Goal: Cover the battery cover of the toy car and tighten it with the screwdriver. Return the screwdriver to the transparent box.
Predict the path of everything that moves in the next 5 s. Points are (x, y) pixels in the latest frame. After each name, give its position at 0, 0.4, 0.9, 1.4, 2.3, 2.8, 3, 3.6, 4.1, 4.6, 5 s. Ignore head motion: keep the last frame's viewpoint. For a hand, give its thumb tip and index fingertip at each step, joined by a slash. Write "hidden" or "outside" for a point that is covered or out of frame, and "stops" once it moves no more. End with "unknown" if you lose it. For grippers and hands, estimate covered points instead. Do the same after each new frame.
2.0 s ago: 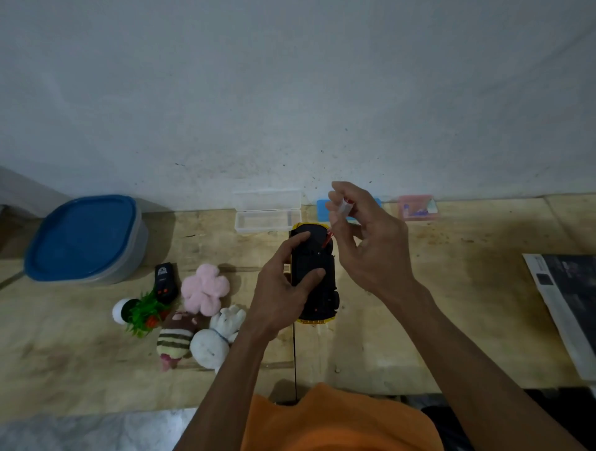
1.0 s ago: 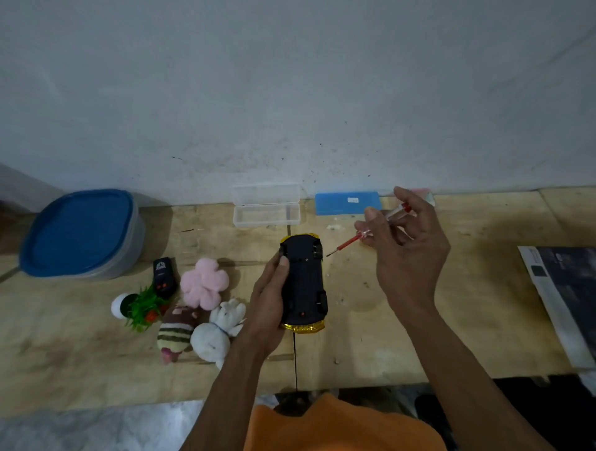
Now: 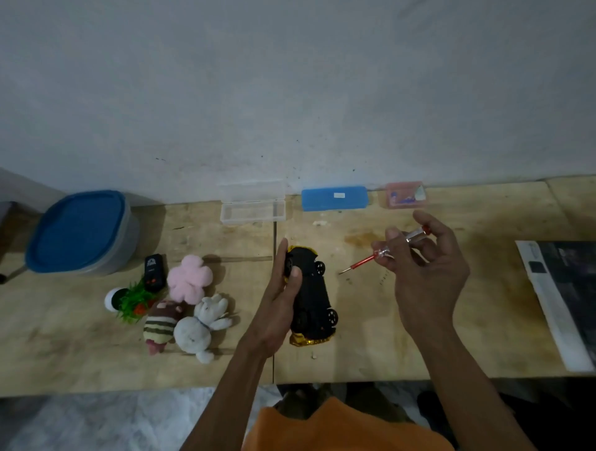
gold toy car: (309, 295) (300, 296) (303, 282) (306, 282) (300, 288) stops
red and clear screwdriver: (384, 251) (404, 270) (399, 267) (363, 254) (237, 205) (241, 206) (241, 206) hidden hidden hidden hidden
left hand: (298, 268)/(286, 240) (319, 273)/(294, 247) (323, 282)/(309, 249) (323, 271)/(302, 249) (228, 218)/(217, 206) (229, 215)/(224, 207) (229, 214)/(223, 207) (232, 224)/(231, 211) (231, 214)/(231, 207) (231, 213)/(231, 199) (183, 248)/(183, 233)
right hand: (393, 231)/(412, 214) (408, 247)/(418, 240) (397, 246)/(405, 239) (361, 242)/(371, 225) (248, 207)/(242, 203) (253, 202)/(247, 188) (263, 206)/(257, 181) (271, 225)/(262, 212) (276, 223)/(265, 208) (260, 208)/(255, 195) (219, 252)/(218, 235)

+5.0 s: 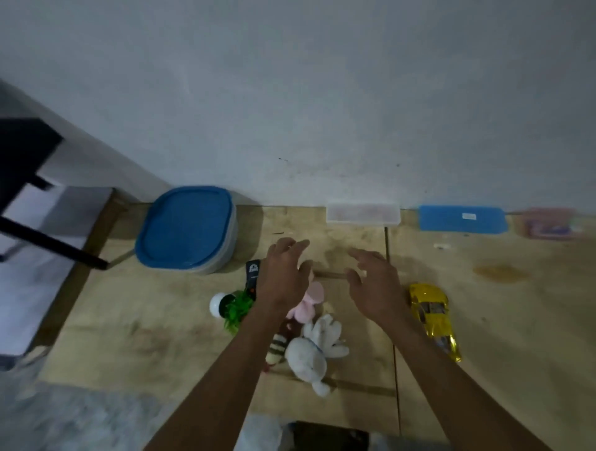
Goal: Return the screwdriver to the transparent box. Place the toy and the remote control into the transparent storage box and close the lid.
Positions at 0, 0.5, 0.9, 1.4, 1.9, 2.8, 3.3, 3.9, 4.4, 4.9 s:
blue container lid: (184, 227) (184, 227) (184, 227) (183, 226) (171, 218) (133, 357) (147, 336) stops
brown striped plush toy: (277, 347) (277, 347) (277, 347) (277, 347) (277, 347) (277, 347) (277, 347) (277, 347) (277, 334) (235, 352)
pink flower plush: (306, 299) (306, 299) (306, 299) (306, 299) (306, 299) (306, 299) (306, 299) (306, 299) (295, 291) (278, 303)
white bunny plush: (314, 352) (314, 352) (314, 352) (314, 352) (314, 352) (314, 352) (314, 352) (309, 357) (304, 361) (284, 377)
left hand: (308, 263)/(307, 245) (199, 319)/(190, 300) (141, 248)/(132, 241) (156, 222)/(145, 215) (147, 216)/(131, 207) (118, 366)/(91, 336) (133, 350)/(113, 320) (189, 345)/(182, 305) (282, 346)/(276, 318) (239, 364)/(231, 331)
right hand: (350, 273)/(347, 252) (247, 310)/(249, 288) (201, 244)/(217, 233) (203, 225)/(228, 217) (190, 220)/(225, 211) (153, 364)/(195, 339) (164, 351)/(197, 326) (258, 326)/(287, 312) (290, 309)/(301, 283) (256, 338)/(275, 300)

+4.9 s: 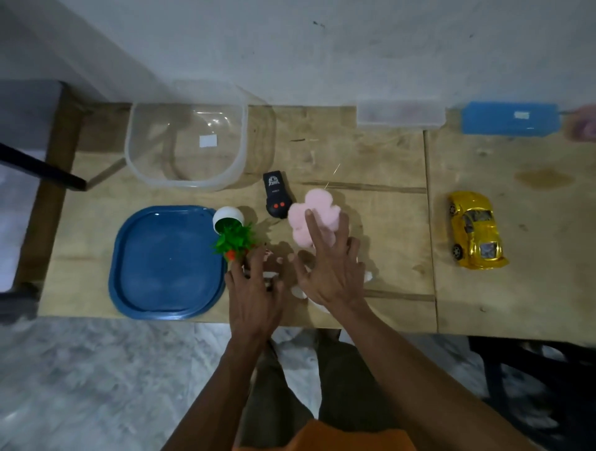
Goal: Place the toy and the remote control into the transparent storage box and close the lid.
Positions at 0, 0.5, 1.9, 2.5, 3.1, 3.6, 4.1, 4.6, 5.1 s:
brown striped plush toy: (268, 271) (262, 273) (157, 127) (170, 136) stops
pink flower plush: (314, 218) (315, 214) (193, 86) (202, 113) stops
white bunny plush: (326, 290) (325, 290) (193, 155) (207, 169) (206, 163) stops
small artificial plant in white pot: (232, 232) (232, 232) (232, 232) (232, 232) (232, 232) (251, 215) (259, 210) (152, 146) (183, 156)
black remote control: (277, 193) (277, 193) (277, 193) (277, 193) (277, 193) (278, 190) (304, 185) (178, 100) (172, 115)
left hand: (277, 281)/(265, 249) (272, 280)/(259, 250) (162, 124)/(152, 100) (164, 130)/(171, 121) (217, 194)/(210, 180) (260, 210)/(240, 193) (269, 202)/(249, 191) (145, 124)/(130, 121) (171, 145)/(161, 134)
right hand: (296, 255)/(316, 213) (319, 245)/(313, 216) (175, 100)/(191, 89) (191, 119)/(203, 118) (267, 157)/(279, 140) (270, 193)/(275, 173) (298, 193)/(303, 176) (174, 103)/(176, 87) (161, 109)/(165, 97)

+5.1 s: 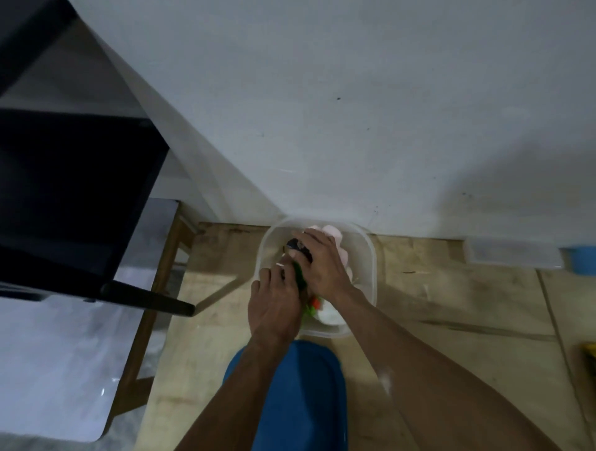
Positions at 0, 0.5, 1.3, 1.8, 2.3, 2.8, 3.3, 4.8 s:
blue container lid: (291, 405) (291, 405) (291, 405) (291, 405) (291, 405) (283, 430) (308, 411) (312, 275)
black remote control: (300, 253) (310, 256) (312, 254) (315, 258) (317, 259) (317, 259) (317, 259) hidden
left hand: (300, 285)/(285, 269) (310, 285)/(289, 254) (309, 277)/(288, 248) (309, 276)/(291, 248) (254, 365)/(232, 344) (244, 410)/(222, 385) (256, 387)/(237, 350) (270, 253)/(259, 237)
right hand: (294, 251)/(295, 236) (324, 245)/(315, 242) (338, 251)/(340, 238) (349, 262)/(345, 271) (362, 354)/(360, 341) (333, 406)/(346, 381) (374, 398)/(391, 368) (354, 262)/(370, 242)

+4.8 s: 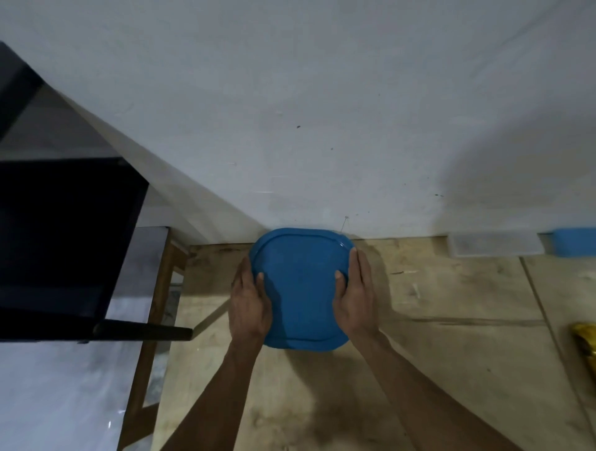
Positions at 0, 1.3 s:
left hand: (259, 272)/(247, 256) (280, 271)/(255, 251)
right hand: (340, 271)/(355, 249) (348, 270)/(368, 247)

